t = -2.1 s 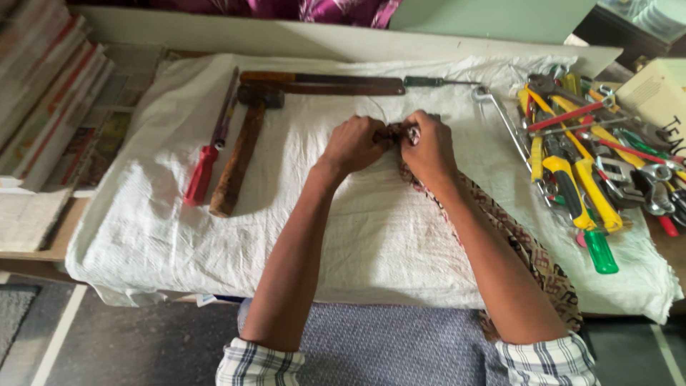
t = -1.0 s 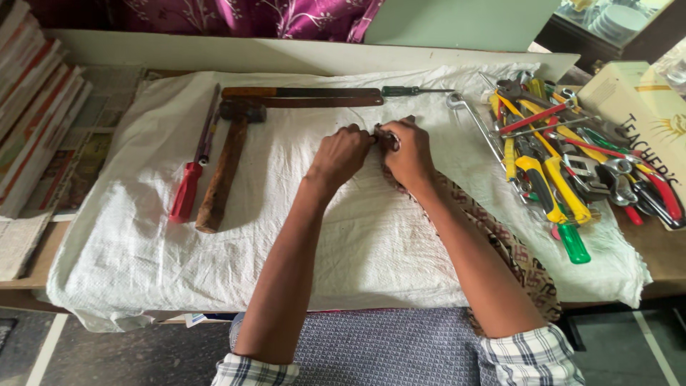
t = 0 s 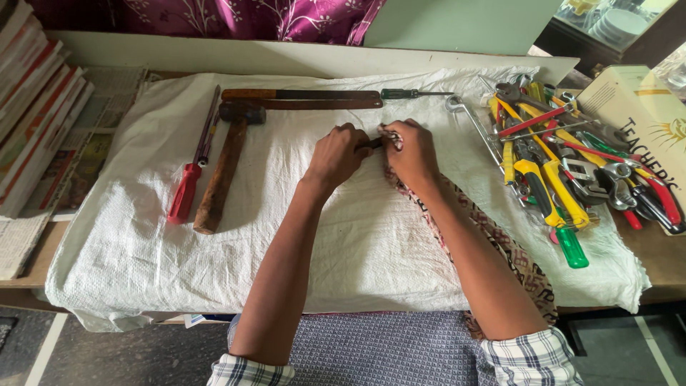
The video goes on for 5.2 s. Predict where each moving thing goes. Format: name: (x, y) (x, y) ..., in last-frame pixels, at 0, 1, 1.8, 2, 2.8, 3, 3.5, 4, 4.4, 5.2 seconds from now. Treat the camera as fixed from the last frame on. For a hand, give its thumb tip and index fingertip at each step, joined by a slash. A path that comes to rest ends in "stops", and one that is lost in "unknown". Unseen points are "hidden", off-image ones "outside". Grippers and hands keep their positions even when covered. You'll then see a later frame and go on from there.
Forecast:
dark metal chisel: (375, 143) (373, 143) (373, 144) (377, 140) (374, 143) (377, 142) (371, 143) (361, 137) (375, 136) (327, 131)
left hand: (370, 150)/(365, 146) (370, 149)/(363, 145) (370, 150)/(364, 146) (370, 150)/(363, 145) (370, 150)/(365, 145) (371, 149)/(365, 146) (368, 148)/(366, 142) (364, 140)/(362, 134) (369, 146)/(358, 143) (313, 131)/(314, 133)
right hand: (387, 141)/(384, 129) (389, 142)/(380, 129) (385, 137)/(387, 131) (398, 134)/(401, 126) (394, 144)/(384, 126) (399, 139)/(393, 124) (389, 143)/(376, 131) (375, 147)/(377, 137) (418, 131)/(420, 119) (410, 135)/(411, 123)

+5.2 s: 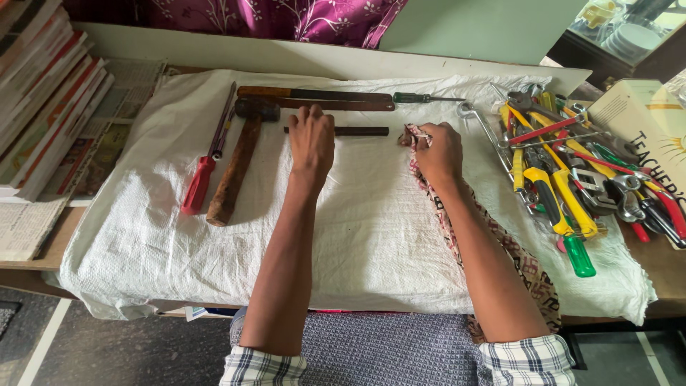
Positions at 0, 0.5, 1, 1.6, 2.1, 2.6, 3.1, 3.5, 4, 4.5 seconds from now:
dark metal chisel: (339, 131) (333, 118) (333, 113) (335, 113) (339, 113) (338, 114) (335, 113) stops
left hand: (325, 131)/(326, 133) (319, 119)/(323, 115) (321, 125)/(319, 109) (322, 125)/(327, 115) (332, 116)/(330, 98) (328, 118)/(330, 105) (324, 116)/(324, 107) (322, 118)/(325, 111) (319, 120)/(326, 112) (324, 108)/(326, 111)

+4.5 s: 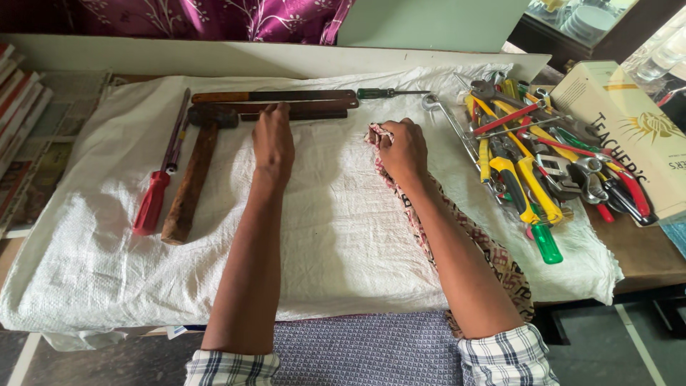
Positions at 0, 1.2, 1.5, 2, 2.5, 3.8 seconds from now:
patterned cloth rag: (452, 210) (450, 204) (440, 192) (465, 224) (457, 214) (443, 207)
yellow and black bolt cutter: (511, 164) (519, 163) (508, 169) (432, 158) (334, 109) (331, 118)
left hand: (283, 111)/(287, 113) (539, 181)/(522, 207) (523, 174)/(514, 203) (428, 172)/(425, 190) (314, 119)/(324, 124) (307, 124)/(327, 137)
right hand: (385, 138)/(385, 126) (389, 136)/(389, 124) (388, 136)/(389, 125) (390, 138)/(391, 131) (395, 123)/(396, 117) (363, 124)/(362, 108)

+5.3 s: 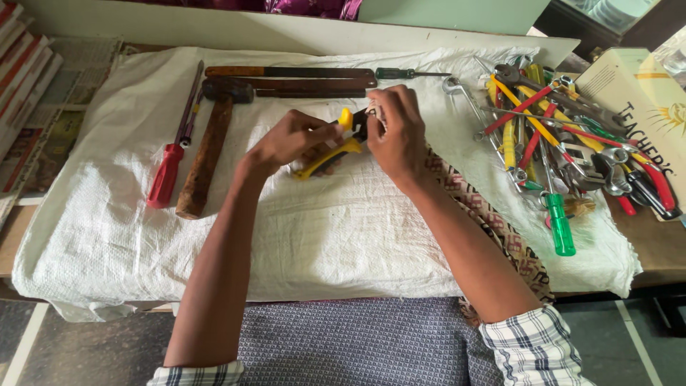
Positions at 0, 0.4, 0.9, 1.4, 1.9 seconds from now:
left hand: (338, 126)/(341, 140) (338, 137)/(337, 146) (327, 147)/(335, 147) (336, 145)/(332, 143) (329, 135)/(322, 134)
right hand: (377, 114)/(375, 96) (370, 122)/(365, 102) (376, 121)/(375, 109) stops

